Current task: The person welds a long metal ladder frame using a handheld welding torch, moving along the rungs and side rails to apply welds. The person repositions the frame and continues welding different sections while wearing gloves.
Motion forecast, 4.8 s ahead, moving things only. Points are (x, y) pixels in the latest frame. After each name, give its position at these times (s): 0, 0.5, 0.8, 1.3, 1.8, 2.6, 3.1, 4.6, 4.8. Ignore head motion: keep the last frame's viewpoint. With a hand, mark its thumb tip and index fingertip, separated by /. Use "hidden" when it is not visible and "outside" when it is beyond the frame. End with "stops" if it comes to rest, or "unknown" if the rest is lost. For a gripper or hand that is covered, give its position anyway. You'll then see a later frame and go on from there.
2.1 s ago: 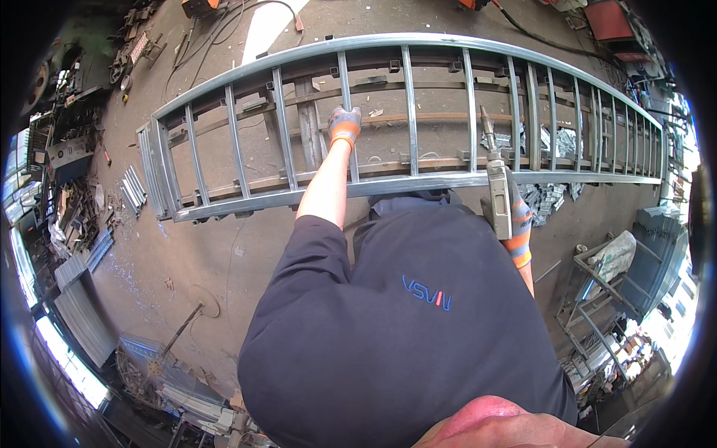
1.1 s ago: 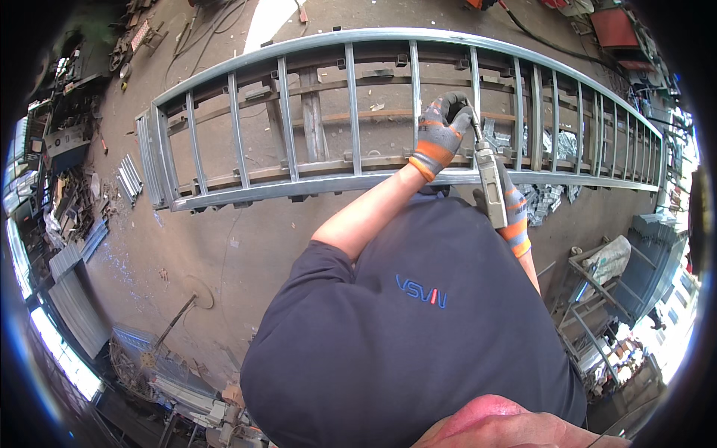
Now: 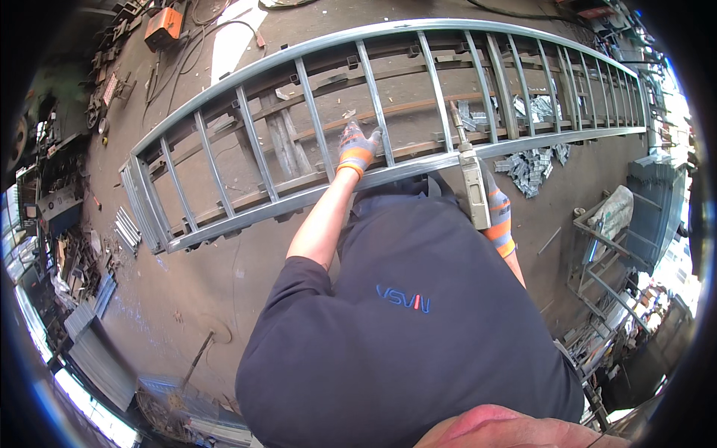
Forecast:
handheld welding torch: (470, 171) (477, 151) (477, 146) (483, 136) (473, 136) (475, 141) (498, 132) (523, 115) (523, 116)
left hand: (379, 130)/(351, 122) (387, 143)/(369, 143) (381, 145)/(366, 147) (379, 137)/(354, 133) (368, 58)/(334, 57) (367, 58)/(345, 70) (362, 59)/(336, 73) (417, 52)/(393, 57) (428, 82)/(398, 85)
right hand: (462, 194)/(474, 163) (478, 175)/(479, 143) (488, 167)/(484, 134) (488, 159)/(488, 124) (482, 160)/(483, 125) (479, 162)/(479, 130) (504, 154)/(500, 121) (528, 134)/(526, 109) (526, 135)/(526, 110)

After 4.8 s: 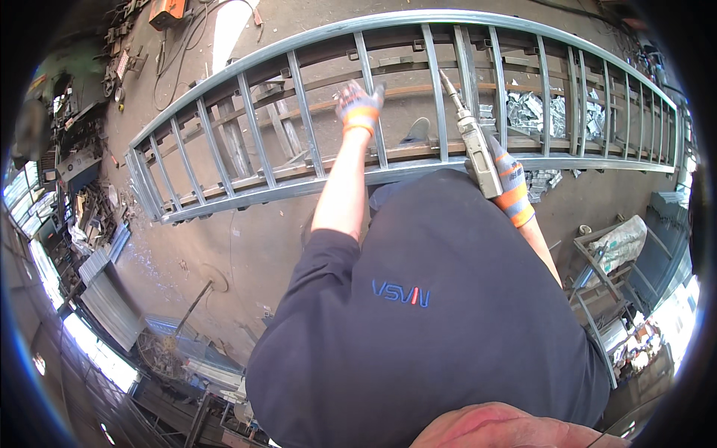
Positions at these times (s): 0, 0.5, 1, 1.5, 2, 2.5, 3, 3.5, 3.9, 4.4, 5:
handheld welding torch: (472, 140) (469, 142) (492, 148) (492, 147) (485, 147) (489, 144) (431, 149) (428, 166) (427, 161) (426, 154) (421, 154)
left hand: (380, 83)/(351, 85) (387, 77)/(360, 68) (436, 43)/(417, 33) (437, 45)/(417, 33) (441, 94)/(420, 94) (409, 82)/(394, 81) (230, 127)/(212, 134) (219, 96)/(205, 101) stops
right hand: (471, 163)/(477, 133) (471, 169)/(475, 131) (486, 174)/(500, 146) (486, 175)/(501, 143) (481, 175)/(494, 140) (484, 166)/(493, 137) (432, 171)/(435, 139) (417, 189)/(425, 159) (417, 192)/(426, 162) (417, 186)/(422, 156) (418, 183)/(423, 157)

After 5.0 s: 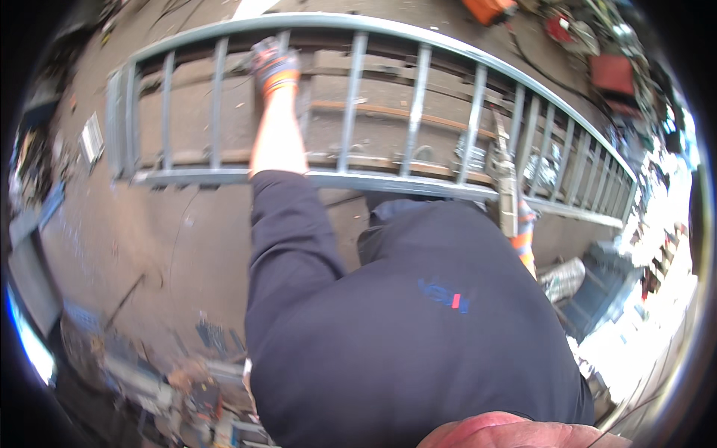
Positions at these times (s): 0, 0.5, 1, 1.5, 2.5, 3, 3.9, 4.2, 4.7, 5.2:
handheld welding torch: (505, 183) (499, 187) (502, 193) (507, 200) (506, 172) (494, 165) (502, 160) stops
left hand: (291, 50)/(273, 41) (285, 53)/(264, 43) (282, 52)/(260, 43) (278, 52)/(257, 42) (385, 145)/(360, 121) (382, 144)/(361, 130) (380, 147)/(363, 141) stops
right hand: (498, 204)/(504, 185) (487, 207)/(504, 179) (494, 211)/(507, 186) (497, 221)/(514, 195) (497, 192)/(509, 166) (492, 187)/(497, 159) (504, 181)/(507, 159) stops

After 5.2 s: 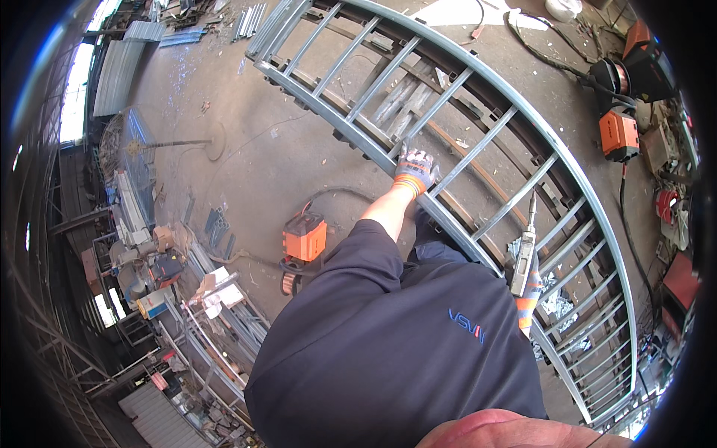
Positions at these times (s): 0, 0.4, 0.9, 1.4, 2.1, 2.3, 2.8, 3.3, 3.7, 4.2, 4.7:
handheld welding torch: (525, 251) (525, 251) (525, 250) (522, 252) (529, 258) (527, 262) (535, 275) (532, 274) (534, 277) (534, 278) (524, 284)
left hand: (435, 168)/(427, 161) (435, 169)/(426, 161) (435, 169)/(426, 162) (430, 168)/(422, 164) (471, 125)/(453, 108) (503, 121)/(477, 100) (502, 123)/(484, 105) (500, 123)/(482, 104) (502, 121)/(486, 104) (505, 123)/(484, 106) (468, 88)/(445, 75)
right hand: (512, 266)/(531, 247) (511, 271)/(529, 252) (510, 269)/(527, 252) (511, 270)/(529, 252) (520, 277)/(543, 256) (515, 278)/(538, 261) (520, 284)/(542, 270) (517, 289)/(539, 273) (519, 288)/(538, 276) (517, 287)/(540, 274) (506, 290)/(530, 278)

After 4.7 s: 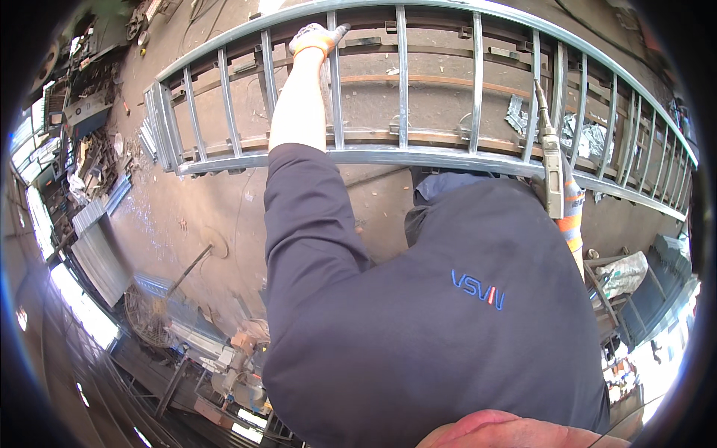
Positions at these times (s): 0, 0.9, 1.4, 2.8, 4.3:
handheld welding torch: (551, 160) (515, 164) (516, 159) (516, 160) (528, 170)
left hand: (348, 28)/(320, 36) (355, 29)/(335, 34) (358, 71)/(343, 74) (352, 24)/(332, 29) (417, 28)/(397, 27)
right hand: (538, 178)/(552, 151) (509, 193)/(524, 166) (505, 188)/(521, 161) (499, 183)/(517, 155) (512, 195)/(530, 168)

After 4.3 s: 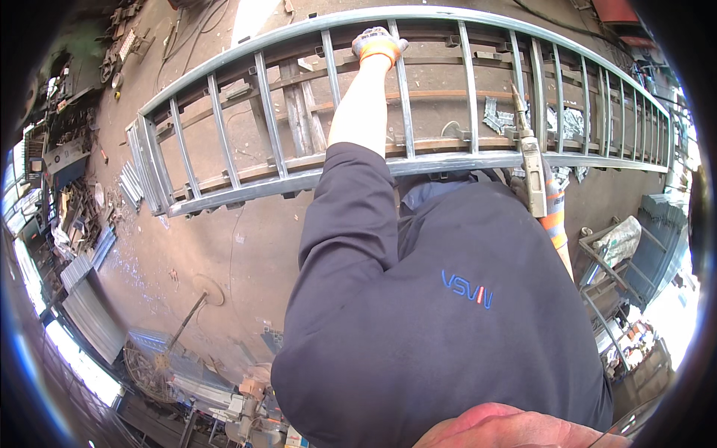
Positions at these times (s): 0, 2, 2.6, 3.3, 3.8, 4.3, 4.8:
handheld welding torch: (530, 158) (492, 155) (507, 152) (494, 150) (494, 146) (497, 143) (499, 141)
left hand: (405, 42)/(384, 43) (406, 42)/(370, 45) (393, 36)/(365, 40) (392, 81)/(391, 95) (400, 79)/(398, 98) (400, 90)/(394, 96) (399, 90)/(394, 99)
right hand: (520, 183)/(531, 155) (505, 196)/(511, 172) (504, 183)/(519, 146) (498, 182)/(508, 144) (498, 175)/(505, 142) (501, 170)/(506, 138) (504, 170)/(508, 142)

